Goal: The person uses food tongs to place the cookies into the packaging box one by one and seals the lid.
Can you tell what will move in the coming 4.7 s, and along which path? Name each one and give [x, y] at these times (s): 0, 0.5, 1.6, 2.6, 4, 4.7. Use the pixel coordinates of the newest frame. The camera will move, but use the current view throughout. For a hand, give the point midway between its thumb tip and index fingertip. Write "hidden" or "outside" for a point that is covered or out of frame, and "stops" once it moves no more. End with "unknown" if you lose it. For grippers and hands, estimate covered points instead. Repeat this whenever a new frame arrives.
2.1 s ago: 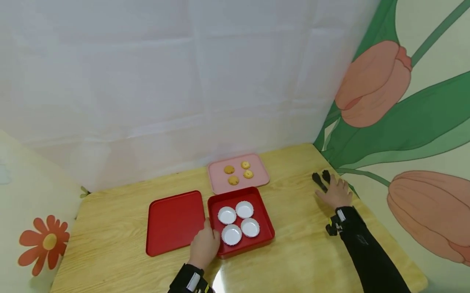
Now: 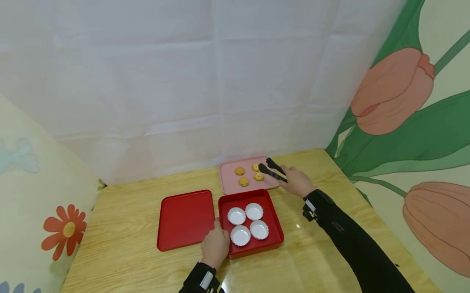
black food tongs: [284, 177] [276, 179] [273, 179] [277, 185] [278, 213] [278, 208]
pale yellow cookie: [258, 177] [258, 177] [260, 174] [254, 174] [254, 209] [254, 213]
right hand: [275, 175] [268, 179] [267, 182] [267, 185] [268, 213] [267, 208]

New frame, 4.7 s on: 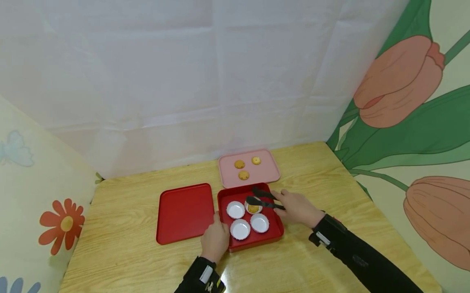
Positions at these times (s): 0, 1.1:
black food tongs: [278, 203] [271, 162]
right hand: [267, 203] [263, 162]

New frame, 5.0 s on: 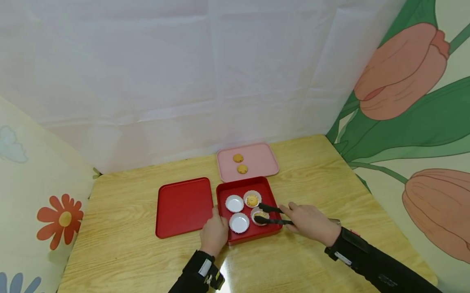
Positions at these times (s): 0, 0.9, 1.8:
black food tongs: [285, 217] [283, 210] [254, 152]
right hand: [277, 218] [272, 211] [246, 155]

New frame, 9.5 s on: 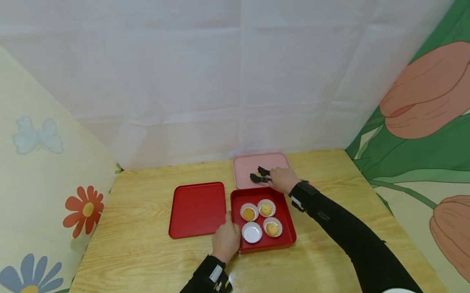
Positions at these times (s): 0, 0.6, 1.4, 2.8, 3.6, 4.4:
black food tongs: [270, 177] [270, 176] [277, 179] [276, 231] [280, 227] [315, 179]
golden flower-shaped cookie: [258, 176] [259, 174] [255, 172] [251, 229] stops
right hand: [266, 181] [265, 181] [268, 182] [267, 232] [268, 229] [308, 177]

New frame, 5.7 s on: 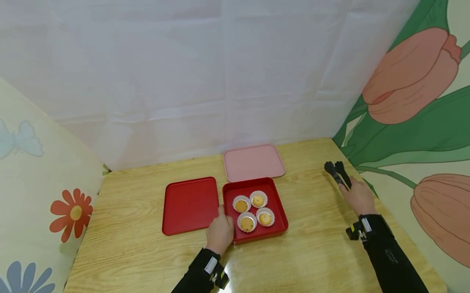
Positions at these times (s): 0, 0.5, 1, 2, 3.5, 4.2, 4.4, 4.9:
black food tongs: [345, 181] [345, 190] [345, 192] [345, 196] [350, 203] stops
left hand: [219, 211] [219, 211] [218, 211] [219, 211] [209, 207] [211, 204] [210, 204] [203, 199]
right hand: [341, 183] [340, 190] [340, 192] [340, 195] [326, 185] [297, 197] [293, 200] [284, 202]

